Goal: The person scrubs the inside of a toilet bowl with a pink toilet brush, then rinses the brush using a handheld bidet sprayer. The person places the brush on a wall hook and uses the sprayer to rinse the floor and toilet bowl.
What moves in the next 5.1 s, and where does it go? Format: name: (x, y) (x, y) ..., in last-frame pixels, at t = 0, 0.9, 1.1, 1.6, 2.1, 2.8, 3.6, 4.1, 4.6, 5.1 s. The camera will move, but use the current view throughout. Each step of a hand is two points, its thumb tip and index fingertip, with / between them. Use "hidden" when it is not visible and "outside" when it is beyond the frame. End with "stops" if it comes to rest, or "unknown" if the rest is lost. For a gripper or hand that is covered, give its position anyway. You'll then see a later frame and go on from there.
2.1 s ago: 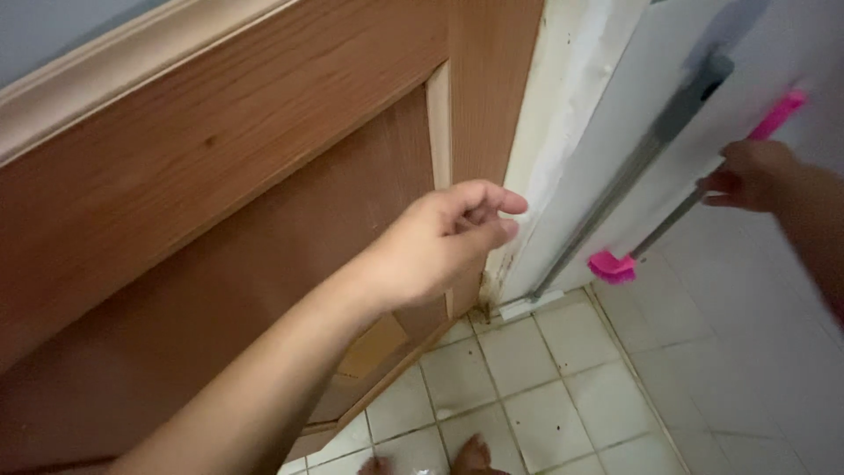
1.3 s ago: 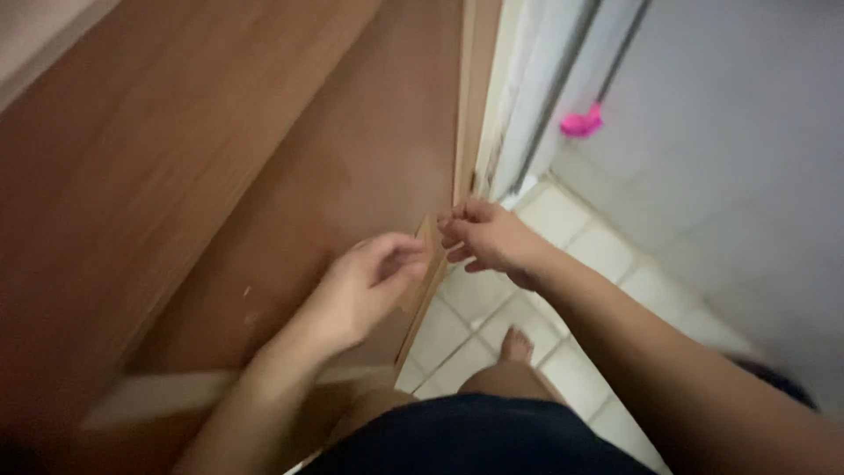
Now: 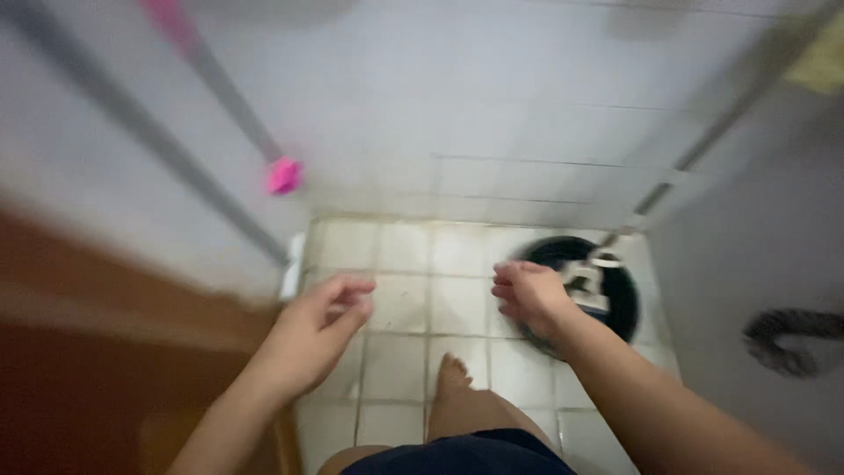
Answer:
left hand: (368, 306)/(369, 288) outside outside outside outside outside outside outside outside outside
right hand: (498, 268)/(496, 275) outside outside outside outside outside outside outside outside outside

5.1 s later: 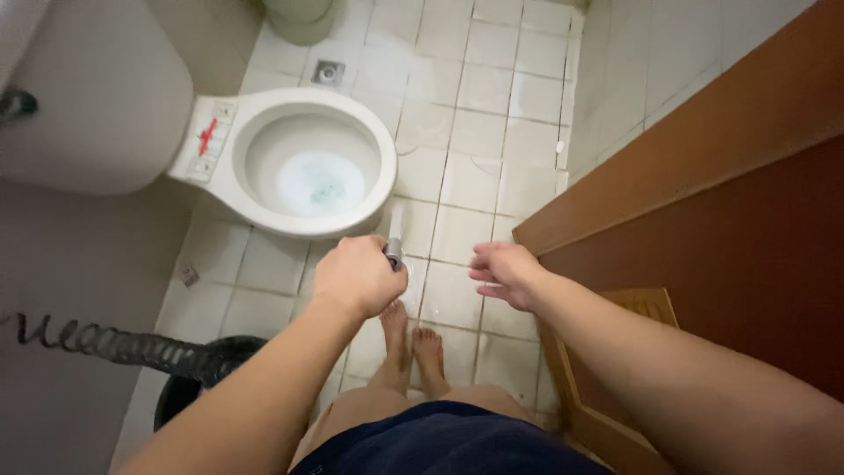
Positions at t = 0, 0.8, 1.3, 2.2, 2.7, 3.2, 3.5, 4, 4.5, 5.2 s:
silver handheld bidet sprayer: (393, 256) (310, 122) (260, 104) (284, 154) (418, 134) (394, 106) (327, 116) (227, 171) (151, 199) (168, 188)
left hand: (396, 268)/(388, 269) (321, 140)/(311, 139) (278, 121)/(264, 124) (319, 94)/(294, 123) (177, 170)/(173, 183) (85, 324)/(75, 331) (85, 327)/(71, 332) (85, 344)/(76, 345) (81, 396)/(62, 399) (79, 407)/(64, 413)
right hand: (478, 251)/(475, 256) (478, 223)/(472, 222) (474, 208)/(470, 211) (298, 146)/(272, 164) (429, 81)/(408, 124) (409, 44)/(389, 89) (327, 52)/(325, 98) (203, 114)/(221, 154) (118, 156)/(156, 186) (132, 156)/(169, 182)

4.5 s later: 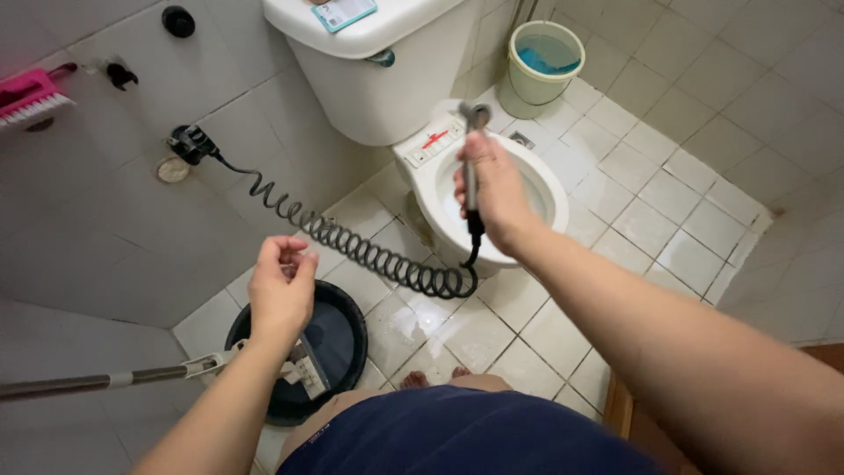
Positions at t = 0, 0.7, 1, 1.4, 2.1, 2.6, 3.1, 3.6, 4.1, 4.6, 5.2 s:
silver handheld bidet sprayer: (472, 165) (478, 165) (464, 197) (446, 203) (451, 200) (472, 177) (482, 171) (455, 204) (449, 227) (485, 290) (567, 307)
left hand: (314, 253)/(302, 248) (304, 259)/(292, 258) (315, 258)/(306, 257) (320, 257)/(311, 256) (320, 257)/(312, 255) (317, 253)/(308, 254) (310, 261)/(303, 261) (309, 267)/(303, 265) (327, 268)/(321, 268) (359, 255)/(351, 250) (412, 247)/(404, 244)
right hand: (477, 133)/(463, 159) (474, 136)/(466, 161) (463, 167)/(455, 191) (441, 180)/(436, 203) (446, 176)/(441, 199) (468, 152)/(462, 174) (479, 143)/(475, 165) (452, 174)/(447, 196) (444, 201)/(439, 224) (484, 261)/(476, 279) (579, 279)/(559, 297)

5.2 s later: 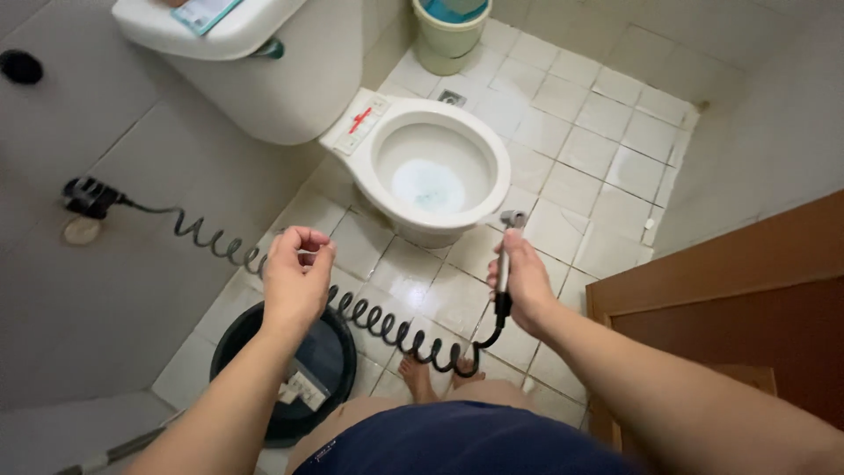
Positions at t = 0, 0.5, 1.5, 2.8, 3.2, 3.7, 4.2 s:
silver handheld bidet sprayer: (506, 260) (568, 197) (591, 283) (354, 318) (268, 337) (226, 322) (200, 312)
left hand: (331, 245)/(322, 243) (364, 226)/(356, 224) (368, 239)/(358, 236) (195, 422)/(184, 426) outside outside outside
right hand: (512, 230)/(498, 252) (590, 163)/(562, 186) (630, 275)/(588, 275) (331, 324)/(350, 321) (246, 348)/(273, 343) (199, 333)/(232, 317) (175, 326)/(213, 302)

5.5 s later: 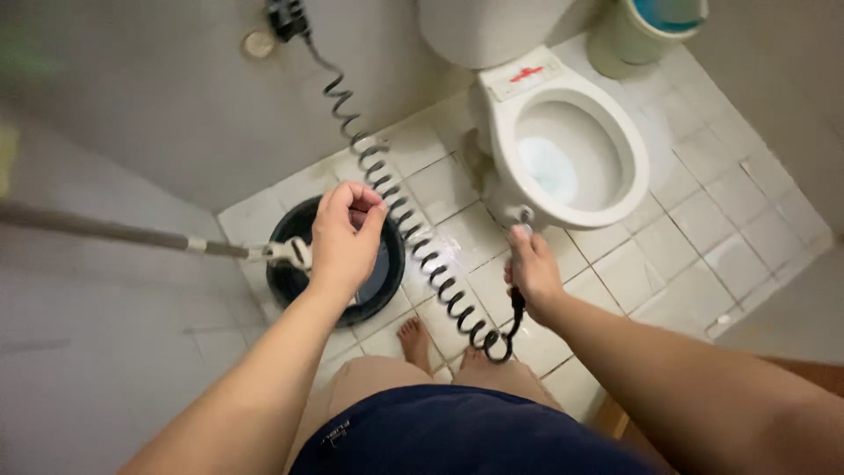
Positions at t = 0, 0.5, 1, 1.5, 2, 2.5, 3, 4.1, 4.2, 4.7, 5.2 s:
silver handheld bidet sprayer: (522, 247) (567, 258) (638, 319) (684, 355) (710, 361) (690, 402) (715, 380) (586, 299) (601, 304) (720, 343) (797, 268)
left hand: (380, 205)/(373, 202) (497, 206)/(490, 199) (568, 240)/(563, 232) (664, 263)/(658, 254) (734, 252)/(733, 242) (728, 243)/(725, 234) (718, 242)/(716, 233) (580, 217)/(574, 209) (586, 226)/(580, 218) (662, 250)/(658, 243) outside/(825, 217)
right hand: (515, 230)/(512, 249) (596, 235)/(564, 244) (672, 309)/(632, 305) (727, 367)/(693, 345) (753, 374)/(716, 349) (726, 422)/(695, 391) (753, 403)/(724, 371) (584, 295)/(574, 305) (603, 303)/(586, 310) (757, 329)/(718, 331) outside/(790, 256)

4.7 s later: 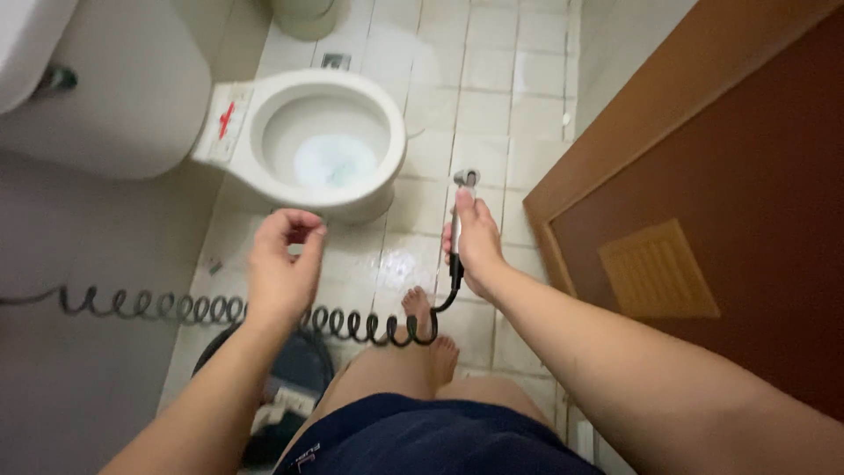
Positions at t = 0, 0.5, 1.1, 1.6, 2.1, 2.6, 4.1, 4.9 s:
silver handheld bidet sprayer: (459, 222) (450, 111) outside outside outside outside outside outside
left hand: (317, 228)/(311, 225) (423, 71)/(409, 67) outside outside outside outside outside outside
right hand: (463, 189)/(453, 212) (460, 69)/(442, 105) outside outside outside outside outside outside

